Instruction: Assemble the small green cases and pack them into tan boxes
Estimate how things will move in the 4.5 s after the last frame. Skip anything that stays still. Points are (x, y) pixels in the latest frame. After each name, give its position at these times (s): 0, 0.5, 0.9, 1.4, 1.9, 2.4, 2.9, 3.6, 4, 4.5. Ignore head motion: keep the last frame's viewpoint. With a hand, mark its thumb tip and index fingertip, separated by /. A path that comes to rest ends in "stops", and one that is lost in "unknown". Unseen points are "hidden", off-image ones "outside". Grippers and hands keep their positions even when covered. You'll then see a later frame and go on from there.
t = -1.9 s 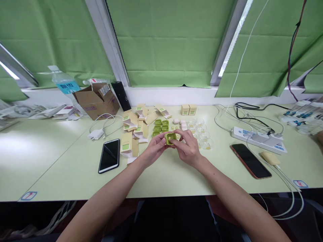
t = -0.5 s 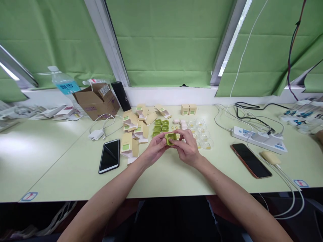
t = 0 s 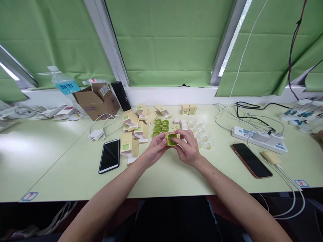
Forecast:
green case cap with loop: (172, 139) (172, 139) (171, 138) (163, 131) (164, 131) (162, 130) (167, 134) (170, 137) stops
white rounded insert: hidden hidden hidden (189, 157) (189, 157) (187, 157) (176, 137) stops
left hand: (167, 140)/(174, 135) (167, 140)/(174, 134) (167, 138)/(172, 132) (166, 134)/(162, 125) (167, 135)/(163, 126) (163, 132)/(162, 125) (165, 134)/(166, 129) (171, 140)/(170, 132) (175, 142)/(171, 133) (173, 143)/(170, 130)
right hand: (174, 143)/(169, 140) (174, 143)/(169, 142) (175, 141)/(171, 136) (192, 132)/(189, 132) (188, 162)/(190, 155) (190, 156)/(189, 155) (175, 137)/(177, 135) (175, 137)/(176, 137) stops

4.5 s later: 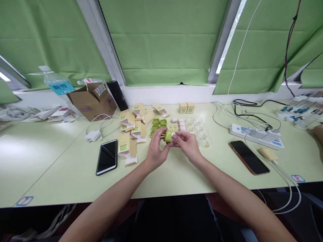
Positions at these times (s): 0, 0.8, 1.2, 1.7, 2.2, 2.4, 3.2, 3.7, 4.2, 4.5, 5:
green case cap with loop: (169, 136) (165, 133) (168, 135) (167, 135) (167, 135) (166, 135) (167, 136) (168, 135) (168, 135) (164, 132) (162, 132)
left hand: (171, 142)/(168, 129) (167, 136)/(169, 127) (170, 139)/(173, 131) (170, 138)/(171, 131) (170, 141)/(172, 132) (172, 142)/(172, 132) (172, 141)/(173, 135) (170, 141)/(173, 134) (169, 138)/(167, 130) (166, 136)/(163, 127) (164, 135)/(160, 126)
right hand: (172, 135)/(172, 136) (171, 141)/(169, 133) (172, 141)/(168, 135) (171, 142)/(167, 134) (171, 143)/(168, 134) (172, 143)/(168, 133) (171, 143)/(169, 134) (171, 141)/(169, 133) (172, 142)/(172, 131) (191, 128)/(188, 123) (200, 145)/(196, 144)

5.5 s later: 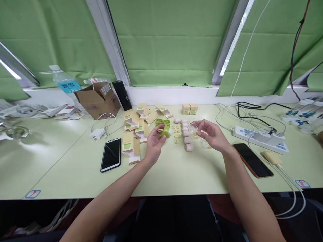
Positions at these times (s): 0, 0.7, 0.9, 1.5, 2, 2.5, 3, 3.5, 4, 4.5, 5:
green case cap with loop: (166, 132) (167, 132) (169, 133) (171, 135) (172, 136) (173, 136) (174, 137) (174, 135) (175, 135) (175, 136) (175, 140)
clear plastic case cover: (194, 129) (178, 141) (178, 139) (178, 140) (179, 141) (178, 142) (177, 142) (176, 141) (175, 141) (175, 141) (175, 145)
left hand: (167, 136)/(163, 126) (166, 137)/(164, 126) (168, 138)/(166, 128) (169, 139)/(169, 131) (171, 141)/(173, 134) (170, 139)/(171, 134) (171, 140)/(174, 135) (174, 142)/(173, 132) (174, 140)/(173, 131) (173, 140)/(172, 133) (168, 136)/(168, 132)
right hand: (195, 132)/(199, 133) (179, 137)/(178, 135) (180, 136)/(177, 135) (180, 137)/(177, 137) (180, 137)/(177, 137) (179, 138)/(176, 134) (180, 138)/(177, 134) (178, 142)/(176, 129) (177, 142)/(177, 131) (173, 144)/(177, 134) (174, 147)/(177, 139)

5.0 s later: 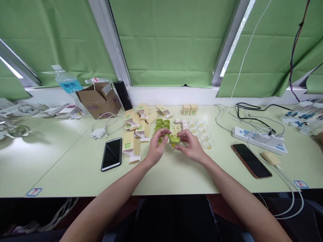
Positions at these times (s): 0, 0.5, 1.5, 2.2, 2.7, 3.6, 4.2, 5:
green case cap with loop: (175, 140) (171, 148) stops
clear plastic case cover: (175, 145) (171, 154) stops
small tan box: (164, 110) (164, 110) (165, 111) (164, 108) (180, 111) (178, 125) (175, 131) (175, 131)
left hand: (168, 136)/(168, 132) (161, 131)/(163, 131) (168, 118)/(167, 113) (169, 112)/(164, 107) (173, 131)/(171, 115) (169, 141)/(173, 132) (171, 140)/(173, 132) (174, 139)/(174, 132)
right hand: (174, 147)/(177, 139) (175, 155)/(175, 148) (177, 143)/(181, 147) (177, 142)/(180, 146) (183, 134)/(189, 117) (184, 142)/(176, 132) (180, 143)/(174, 133) (179, 138)/(175, 132)

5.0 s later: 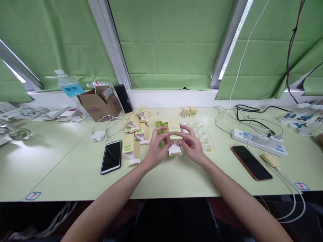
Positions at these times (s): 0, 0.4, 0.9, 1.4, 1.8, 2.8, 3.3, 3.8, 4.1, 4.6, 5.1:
small tan box: (175, 134) (177, 133) (175, 135) (174, 134) (174, 134) (174, 132) (173, 131) (173, 132) (170, 131) (158, 129) (162, 130)
left hand: (173, 141)/(174, 134) (173, 149)/(175, 130) (173, 146)/(173, 131) (171, 143)/(170, 133) (170, 141)/(170, 134) (172, 141)/(170, 135) (172, 141)/(171, 136) (173, 142)/(170, 136) (171, 140)/(167, 138) (160, 132)/(150, 126) (161, 134)/(154, 121)
right hand: (179, 141)/(175, 134) (181, 138)/(177, 132) (179, 142)/(175, 132) (177, 145)/(172, 135) (176, 147)/(172, 135) (177, 143)/(172, 135) (177, 143)/(172, 136) (177, 144)/(172, 135) (175, 149)/(164, 144) (175, 150)/(169, 139) (174, 152)/(172, 145)

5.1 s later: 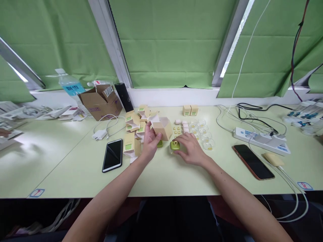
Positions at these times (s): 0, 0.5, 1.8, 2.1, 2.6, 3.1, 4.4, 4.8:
green case cap with loop: (175, 145) (193, 129) (187, 136) (188, 136) (182, 141) (178, 145) (175, 149) (175, 149)
clear plastic case cover: (174, 151) (187, 131) (181, 136) (182, 137) (178, 144) hidden hidden hidden
small tan box: (163, 128) (176, 142) (177, 153) (178, 152) (176, 152) (176, 152) stops
left hand: (162, 132)/(155, 120) (171, 143)/(174, 130) (178, 155)/(179, 145) (172, 152)/(175, 149) (170, 143)/(173, 143) (169, 143)/(175, 139) (168, 143)/(174, 139) (165, 142)/(171, 139)
right hand: (174, 151)/(173, 144) (195, 135)/(193, 125) (185, 143)/(185, 132) (186, 142)/(186, 131) (180, 148)/(178, 138) (178, 151)/(176, 145) (182, 141)/(178, 143) (183, 141)/(183, 134)

